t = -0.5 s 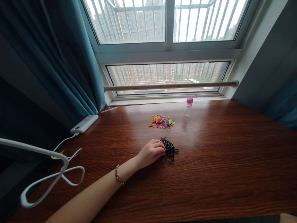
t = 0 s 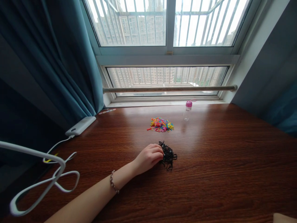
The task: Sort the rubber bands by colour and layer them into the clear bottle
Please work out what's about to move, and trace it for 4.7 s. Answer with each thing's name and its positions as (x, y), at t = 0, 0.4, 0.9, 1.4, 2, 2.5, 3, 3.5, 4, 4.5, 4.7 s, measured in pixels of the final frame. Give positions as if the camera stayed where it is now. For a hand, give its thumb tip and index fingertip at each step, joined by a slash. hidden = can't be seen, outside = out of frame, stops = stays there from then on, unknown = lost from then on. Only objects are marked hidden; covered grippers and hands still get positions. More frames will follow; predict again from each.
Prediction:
clear plastic bottle: (187, 113) (187, 113) (188, 113) (174, 136) (172, 141) (169, 139) (170, 137) (171, 140) (167, 130) (164, 128) (162, 129)
pink bottle cap with loop: (189, 104) (189, 104) (189, 104) (191, 131) (190, 136) (186, 139) (189, 133) (189, 133) (200, 122) (206, 132) (207, 132)
left hand: (163, 158)/(164, 159) (162, 158)/(164, 159) (162, 157)/(164, 157) (172, 143)/(169, 131) (170, 147)/(165, 140) (169, 145)/(166, 133) (165, 134)/(164, 139) (166, 133)/(169, 144) (160, 131)/(168, 137) (166, 139)/(165, 131) (166, 139)/(164, 130)

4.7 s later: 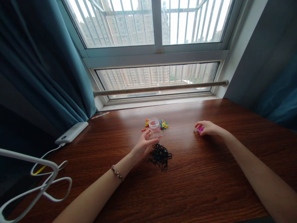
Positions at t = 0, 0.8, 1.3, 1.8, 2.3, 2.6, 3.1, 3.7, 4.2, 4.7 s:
clear plastic bottle: (155, 130) (142, 139) (141, 143) (142, 144) (145, 145) (145, 145) (144, 145) (145, 144) (150, 148) (175, 136)
bunch of black rubber bands: hidden hidden (156, 151) (157, 147) (158, 142) (157, 142) (154, 142) (152, 143) hidden hidden
left hand: (159, 140)/(157, 130) (141, 144)/(140, 134) (137, 145)/(139, 136) (138, 146)/(140, 137) (143, 150)/(144, 139) (144, 150)/(144, 139) (143, 150)/(144, 139) (144, 150)/(143, 139) (150, 156)/(148, 142) (154, 158)/(157, 147)
right hand: (202, 134)/(195, 129) (190, 128)/(191, 124) (156, 159)/(158, 156) (160, 146)/(158, 147) (159, 144)/(159, 143) (159, 144)/(161, 142) (160, 141)/(160, 138) (160, 141)/(159, 138) (153, 158)/(152, 142) (174, 142)/(173, 132)

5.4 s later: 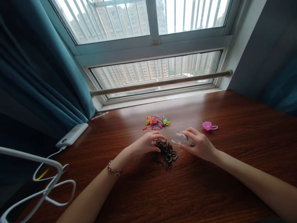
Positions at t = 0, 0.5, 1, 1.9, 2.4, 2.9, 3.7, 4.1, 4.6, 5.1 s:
bunch of black rubber bands: (159, 144) (161, 146) (163, 138) (170, 142) (169, 141) hidden hidden hidden hidden hidden
bunch of black rubber bands: hidden hidden hidden hidden hidden hidden (157, 144) (157, 149) (158, 155) (160, 148)
left hand: (162, 153)/(167, 141) (161, 149)/(164, 148) (162, 141)/(162, 139) (169, 145)/(170, 144) (170, 145)/(169, 141) (167, 140)/(169, 138) (160, 145)/(158, 142) (157, 150)/(157, 150) (154, 160)/(157, 158) (159, 149)/(161, 149)
right hand: (182, 146)/(180, 135) (181, 149)/(178, 138) (181, 149)/(180, 137) (180, 152)/(178, 141) stops

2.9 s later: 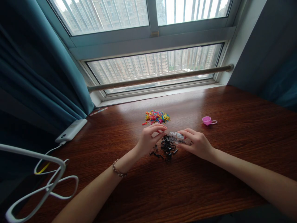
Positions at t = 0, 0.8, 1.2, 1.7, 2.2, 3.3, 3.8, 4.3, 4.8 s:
clear plastic bottle: (181, 138) (181, 137) (181, 137) (181, 138) (180, 138) (179, 139) (180, 138) (181, 136) (157, 123)
bunch of black rubber bands: hidden (156, 138) (156, 143) (157, 149) (159, 142) (167, 135) (169, 134) hidden hidden
left hand: (166, 134)/(168, 132) (159, 140)/(157, 136) (156, 144)/(156, 144) (153, 154)/(156, 151) (159, 143)/(160, 143) (166, 134)/(167, 134) (167, 137)/(169, 136) (166, 136)/(168, 126) (160, 133)/(154, 122)
right hand: (179, 145)/(178, 135) (179, 144)/(178, 133) (179, 144)/(178, 133) (179, 145)/(178, 133) (179, 145)/(178, 134) (179, 146)/(177, 135) (178, 146)/(177, 134) (180, 143)/(179, 132) (161, 136)/(163, 122)

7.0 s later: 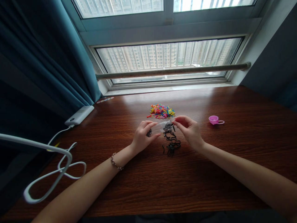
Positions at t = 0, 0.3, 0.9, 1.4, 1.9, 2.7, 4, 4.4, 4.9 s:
clear plastic bottle: (159, 128) (153, 121) (152, 122) (154, 123) (156, 124) (158, 126) (160, 128) (158, 125) (158, 125)
bunch of black rubber bands: (169, 126) (157, 119) hidden hidden hidden hidden hidden hidden hidden
bunch of black rubber bands: hidden hidden (169, 134) (172, 141) (174, 138) (175, 127) (171, 125) (162, 124) hidden
left hand: (159, 134)/(158, 124) (154, 128)/(152, 120) (154, 128)/(151, 121) (155, 130)/(152, 122) (156, 131)/(153, 122) (157, 132)/(155, 122) stops
right hand: (175, 122)/(175, 120) (179, 119)/(177, 117) (170, 130)/(164, 128) (170, 140)/(168, 141) (176, 143)/(170, 138) (174, 129)/(173, 128) (176, 123)/(172, 123) (176, 122)/(173, 118) (171, 130)/(168, 117)

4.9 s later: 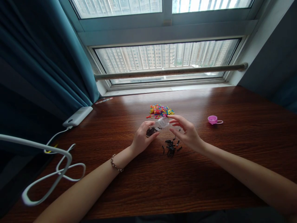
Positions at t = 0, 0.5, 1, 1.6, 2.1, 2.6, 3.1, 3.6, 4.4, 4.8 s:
clear plastic bottle: (158, 126) (189, 114) (199, 121) (198, 124) (196, 127) (189, 131) (185, 135) stops
bunch of black rubber bands: (171, 147) (171, 147) (171, 147) (171, 147) (171, 147) (172, 140) (173, 130) (174, 131) (175, 130) (177, 132)
left hand: (157, 133)/(155, 124) (158, 126)/(160, 120) (174, 129)/(175, 128) (176, 135)/(176, 136) (174, 153)/(174, 144) (170, 143)/(170, 143) (175, 133)/(174, 130) (175, 134)/(175, 132) (176, 133)/(175, 128) (176, 133)/(175, 133)
right hand: (171, 130)/(168, 117) (188, 116)/(188, 111) (196, 120)/(196, 116) (196, 122)/(196, 119) (193, 127)/(193, 122) (188, 140)/(186, 127) (185, 143)/(180, 130) stops

